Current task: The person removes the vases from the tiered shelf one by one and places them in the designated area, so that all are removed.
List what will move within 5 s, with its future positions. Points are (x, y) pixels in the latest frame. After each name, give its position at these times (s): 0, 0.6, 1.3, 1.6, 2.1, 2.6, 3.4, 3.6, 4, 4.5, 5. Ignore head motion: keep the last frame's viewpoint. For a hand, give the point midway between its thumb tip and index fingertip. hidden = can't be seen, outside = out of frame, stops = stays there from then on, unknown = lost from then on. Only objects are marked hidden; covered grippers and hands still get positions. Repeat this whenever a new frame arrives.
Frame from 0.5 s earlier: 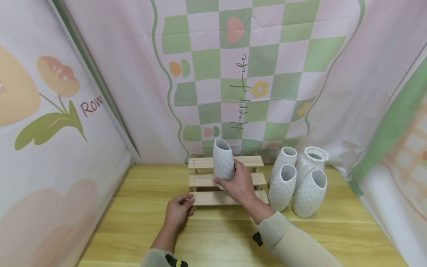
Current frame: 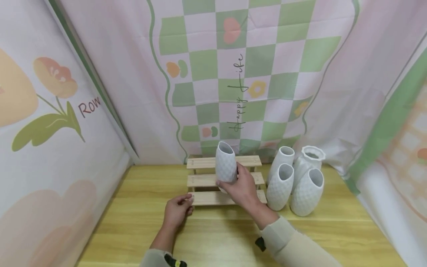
white textured ceramic vase: (225, 165) (231, 170) (237, 179) (241, 182) (251, 189) (262, 198) (279, 205) (283, 205) (292, 207) stops
right hand: (233, 172) (238, 178) (245, 185) (248, 189) (258, 196) (268, 203) (284, 210) (288, 212) (298, 213) (302, 214) (301, 215)

